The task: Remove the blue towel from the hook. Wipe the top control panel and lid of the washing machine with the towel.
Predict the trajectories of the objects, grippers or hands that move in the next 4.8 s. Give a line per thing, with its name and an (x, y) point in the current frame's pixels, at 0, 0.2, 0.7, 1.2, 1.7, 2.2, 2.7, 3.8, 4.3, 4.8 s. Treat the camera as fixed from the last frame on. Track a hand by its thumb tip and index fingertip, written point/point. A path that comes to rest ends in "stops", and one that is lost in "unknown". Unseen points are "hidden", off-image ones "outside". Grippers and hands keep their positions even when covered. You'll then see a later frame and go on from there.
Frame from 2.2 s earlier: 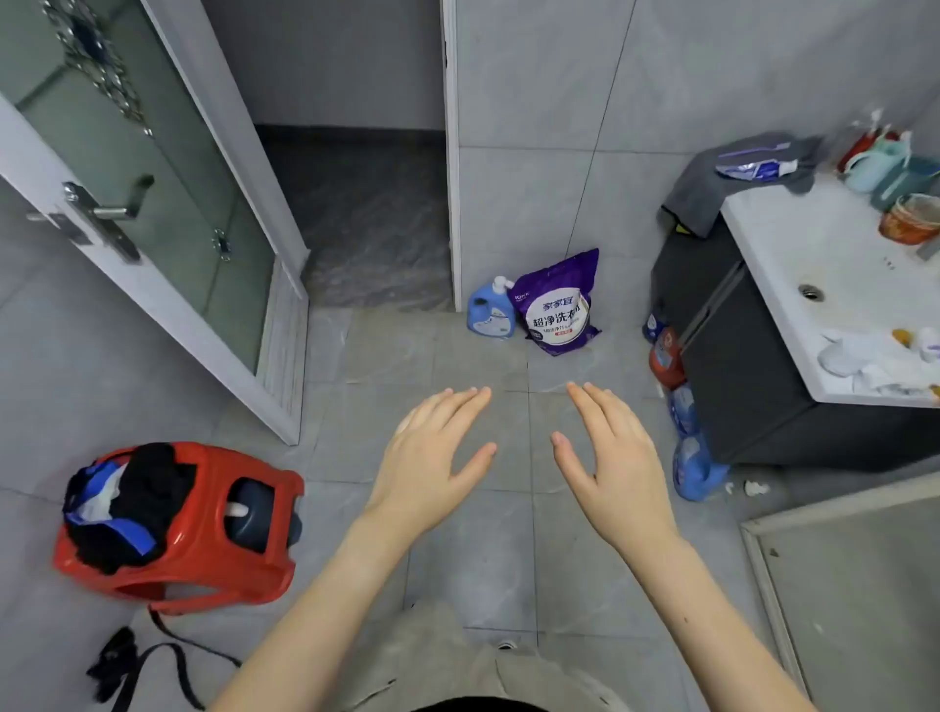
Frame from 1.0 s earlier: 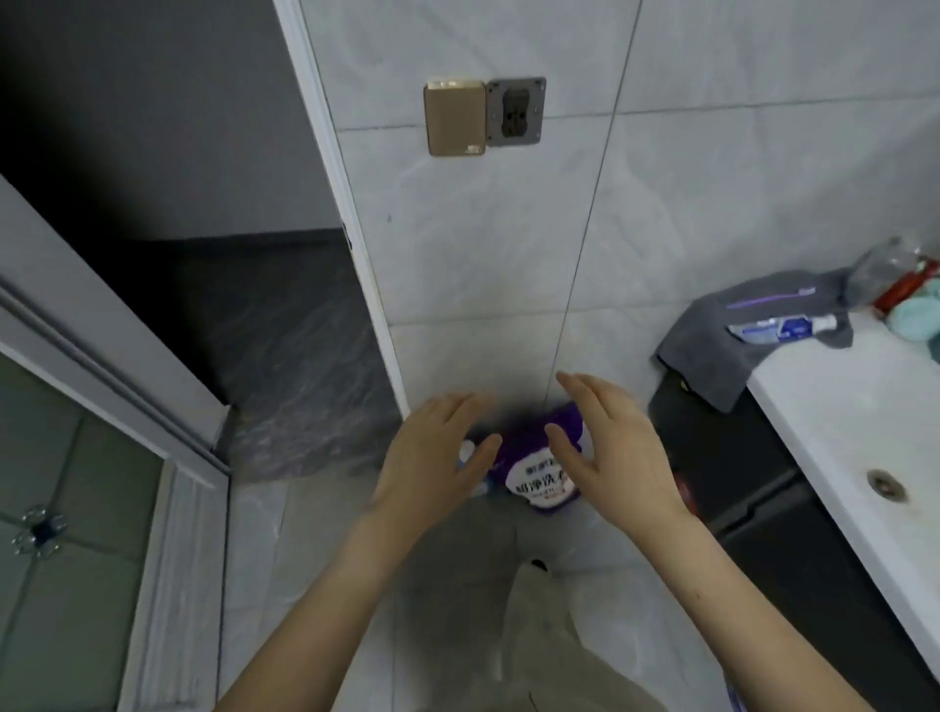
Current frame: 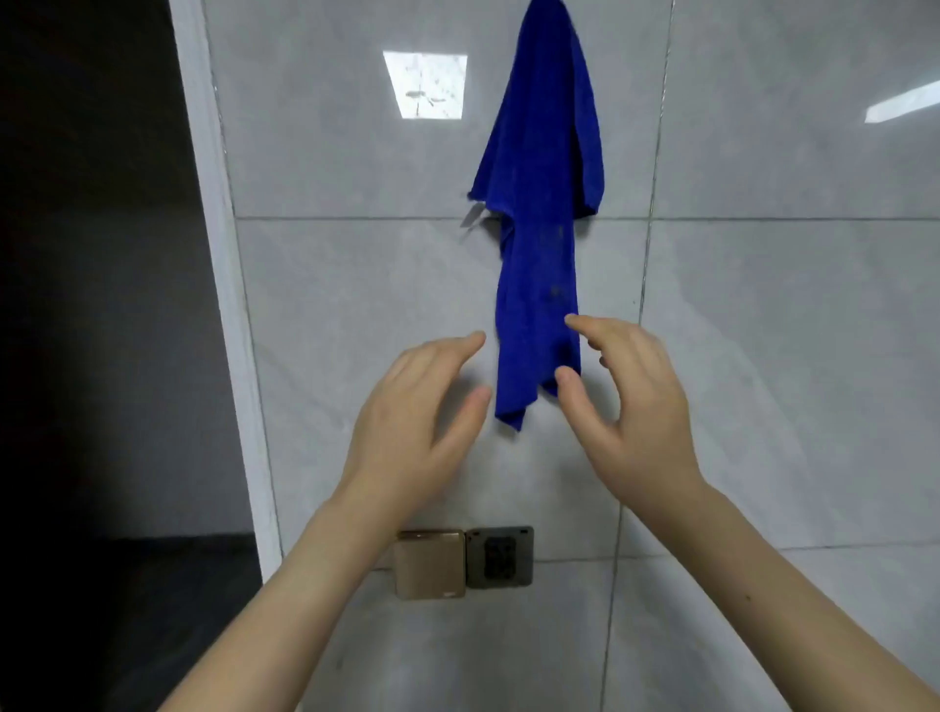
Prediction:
blue towel: (538, 206) (538, 206) (528, 229) (559, 120) (582, 442) outside outside hidden hidden hidden
left hand: (479, 385)/(477, 338) (468, 241)/(458, 180) (441, 217)/(433, 157) (439, 220)/(434, 162) (413, 335)/(414, 286) outside outside unknown
right hand: (567, 370)/(570, 323) (554, 212)/(591, 141) (509, 150)/(565, 63) outside (564, 338)/(601, 263) outside/(522, 649) outside unknown

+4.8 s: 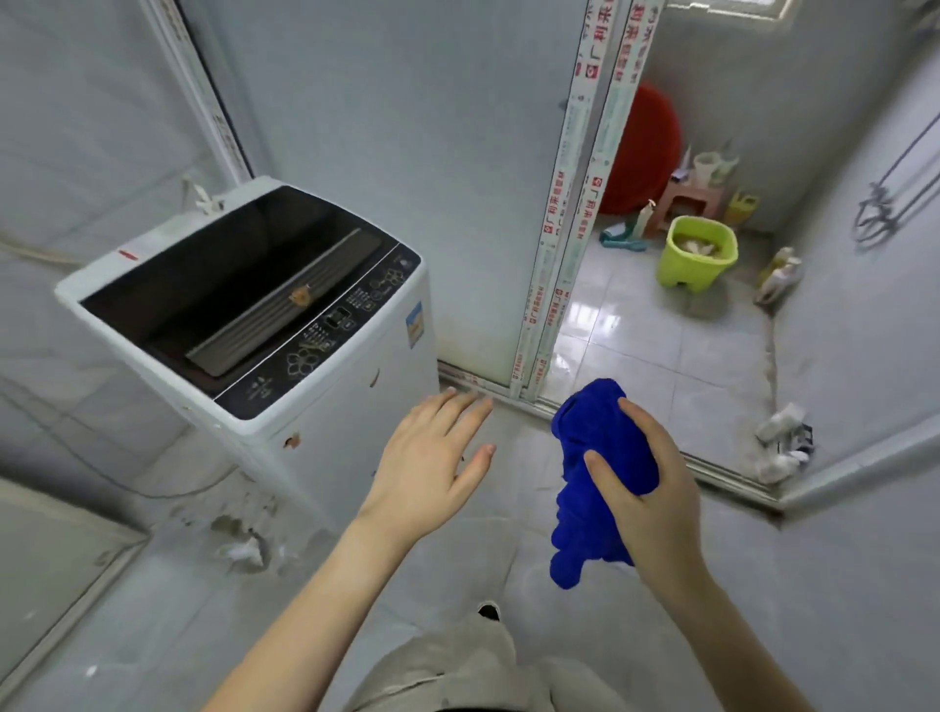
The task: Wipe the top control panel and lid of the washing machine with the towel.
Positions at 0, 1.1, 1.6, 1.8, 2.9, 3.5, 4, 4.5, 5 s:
blue towel: (596, 477) (389, 209) (344, 225) (341, 233) (344, 224) (334, 233) (334, 234) (328, 242) (307, 264)
left hand: (487, 442)/(484, 405) (338, 288)/(317, 289) (290, 273)/(267, 277) (326, 293)/(301, 297) (360, 297)/(327, 313) stops
right hand: (593, 457)/(621, 403) (376, 201)/(358, 174) (313, 233)/(286, 231) (293, 261)/(264, 249) (325, 269)/(301, 269) (308, 286)/(294, 287) (310, 286)/(298, 289) (308, 296)/(296, 299) (273, 312)/(261, 315)

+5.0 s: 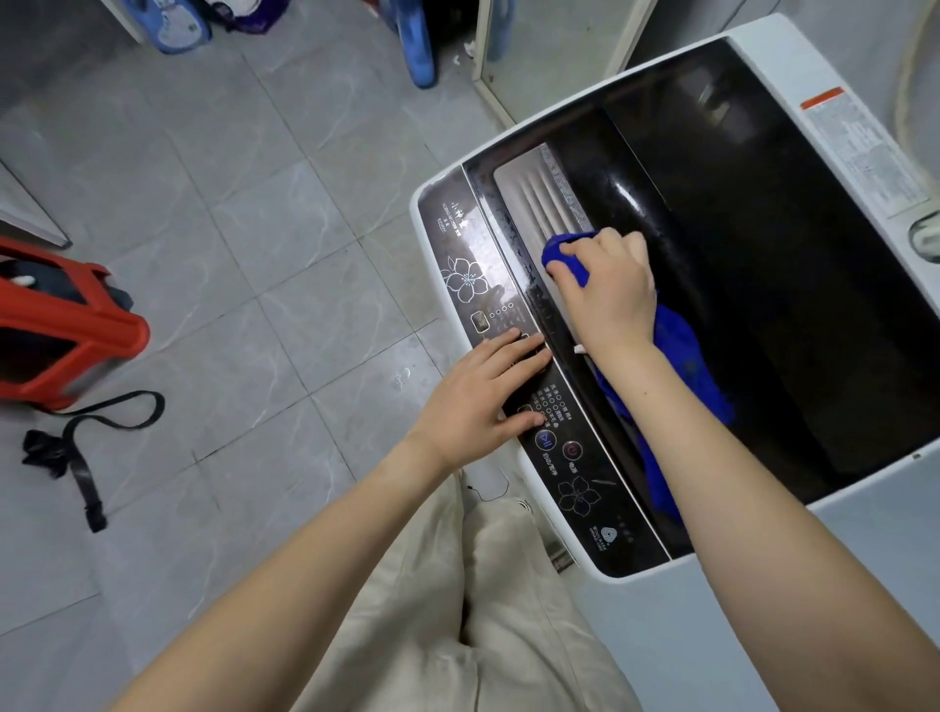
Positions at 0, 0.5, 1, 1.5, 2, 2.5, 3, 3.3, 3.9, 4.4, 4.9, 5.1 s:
blue towel: (664, 352) (660, 351) (660, 339) (652, 324) (615, 244) (689, 412) (606, 267) (573, 200) (564, 230) (647, 382) (746, 520) (784, 490)
left hand: (542, 412)/(543, 349) (540, 412)/(540, 350) (542, 410)/(541, 347) (541, 410)/(539, 348) (541, 414)/(542, 351) (475, 361)/(444, 279) (449, 314)/(418, 238) (451, 309)/(417, 229) (456, 340)/(422, 267) (453, 345)/(441, 284) (531, 387)/(518, 321) (547, 383)/(537, 311)
right hand: (556, 261)/(569, 248) (550, 248)/(562, 239) (553, 241)/(565, 227) (538, 229)/(550, 218) (493, 188)/(503, 179) (526, 394)/(526, 377) (464, 253)/(472, 242) (437, 170)/(450, 164) (423, 220)/(431, 208) (498, 407)/(498, 388) (584, 496)/(585, 480) (665, 374)/(675, 359)

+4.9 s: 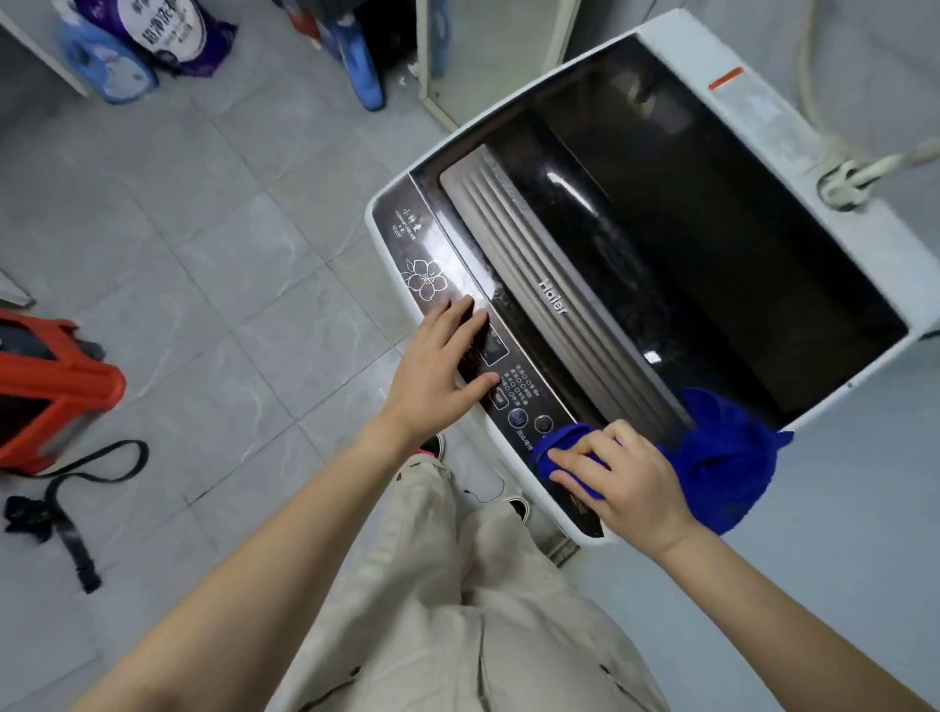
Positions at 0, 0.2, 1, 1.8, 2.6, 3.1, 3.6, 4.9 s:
blue towel: (705, 462) (736, 430) (662, 318) (745, 377) (792, 406) (776, 390) (834, 343) (921, 329)
left hand: (497, 370)/(479, 311) (511, 364)/(495, 299) (502, 229)/(506, 174) (561, 145)/(583, 117) (726, 225)/(749, 199) (725, 223)/(752, 197) stops
right hand: (559, 464)/(559, 450) (617, 341)/(625, 326) (616, 194)/(625, 183) (837, 289)/(850, 312) (884, 303)/(900, 321) (781, 352)/(824, 366) (878, 316)/(904, 330) (871, 211)/(871, 208)

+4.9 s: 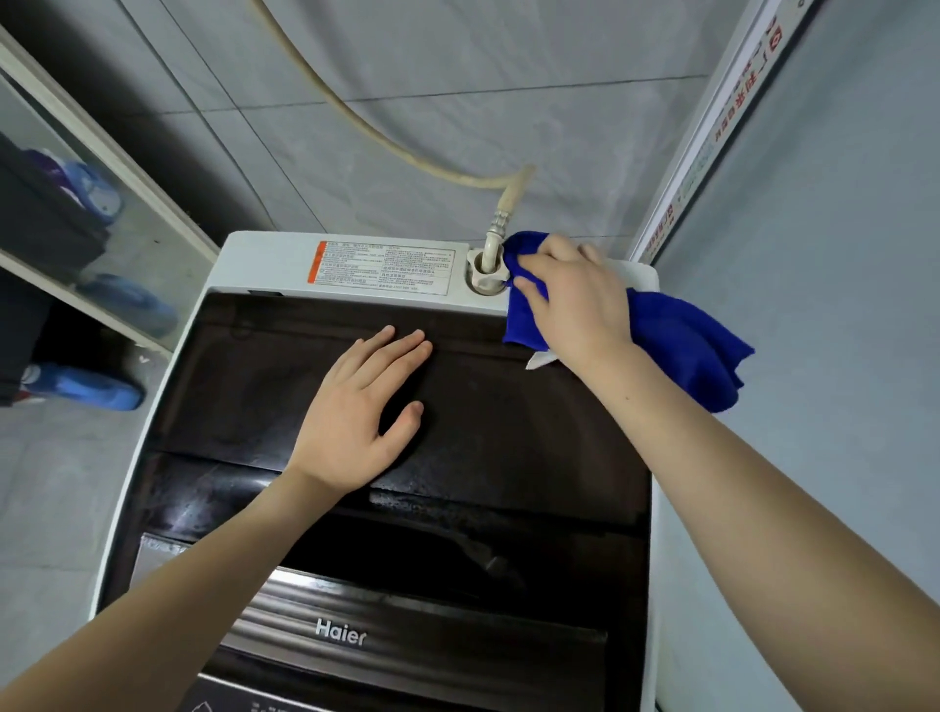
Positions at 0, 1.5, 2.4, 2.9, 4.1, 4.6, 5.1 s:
blue towel: (654, 330) (533, 348) (387, 287) (338, 377) (292, 330) (303, 349) (414, 299)
left hand: (417, 397)/(425, 345) (248, 372)/(263, 332) (219, 372)/(250, 343) (141, 478)/(147, 430) (161, 498)/(149, 445) (164, 495)/(146, 442) (156, 501)/(145, 443)
right hand: (523, 274)/(523, 262) (399, 254)/(429, 243) (234, 245)/(253, 224) (195, 412)/(213, 387) (150, 355)/(171, 324) (171, 390)/(184, 363) (299, 265)/(325, 241)

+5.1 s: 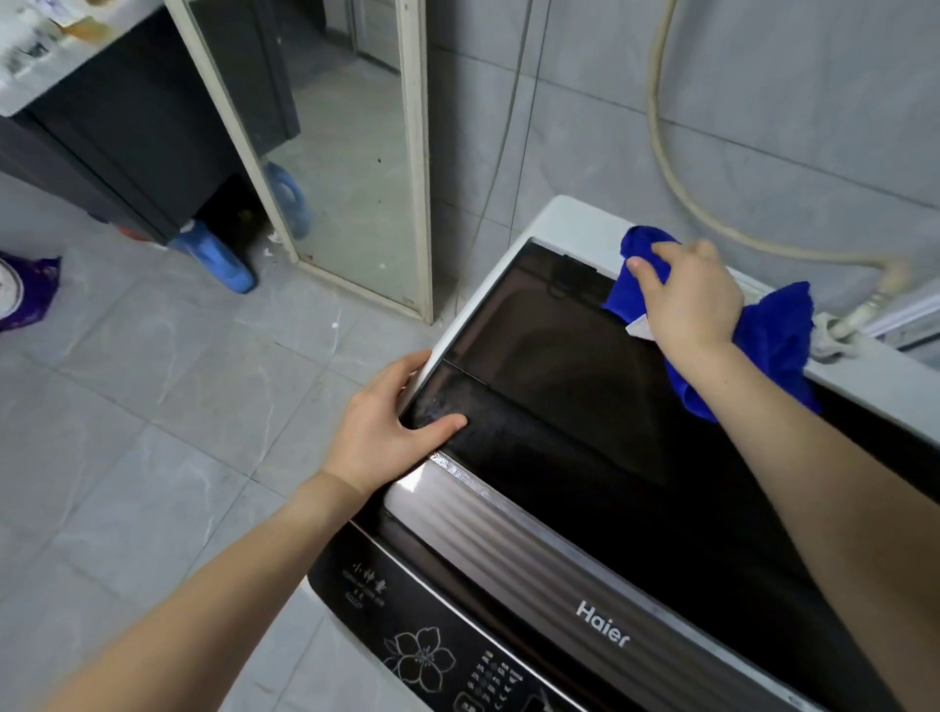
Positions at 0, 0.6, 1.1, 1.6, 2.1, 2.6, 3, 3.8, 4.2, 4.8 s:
blue towel: (749, 335) (685, 511) (602, 417) (768, 445) (700, 389) (663, 576) (568, 552) (594, 634) (519, 502) (513, 502)
left hand: (464, 417)/(435, 355) (422, 389)/(434, 362) (398, 448)/(405, 393) (397, 446)/(403, 395) (398, 448)/(402, 397) (362, 554)/(345, 496) (336, 580)/(325, 520) (313, 597)/(316, 533) (321, 593)/(300, 530) (348, 611)/(316, 542)
right hand: (643, 255)/(663, 243) (517, 491)/(510, 462) (408, 367)/(409, 345) (603, 367)/(611, 337) (532, 309)/(542, 282) (510, 689)/(493, 640) (390, 573)/(387, 527) (426, 708)/(415, 656) (346, 469)/(369, 448) (337, 473)/(361, 455)

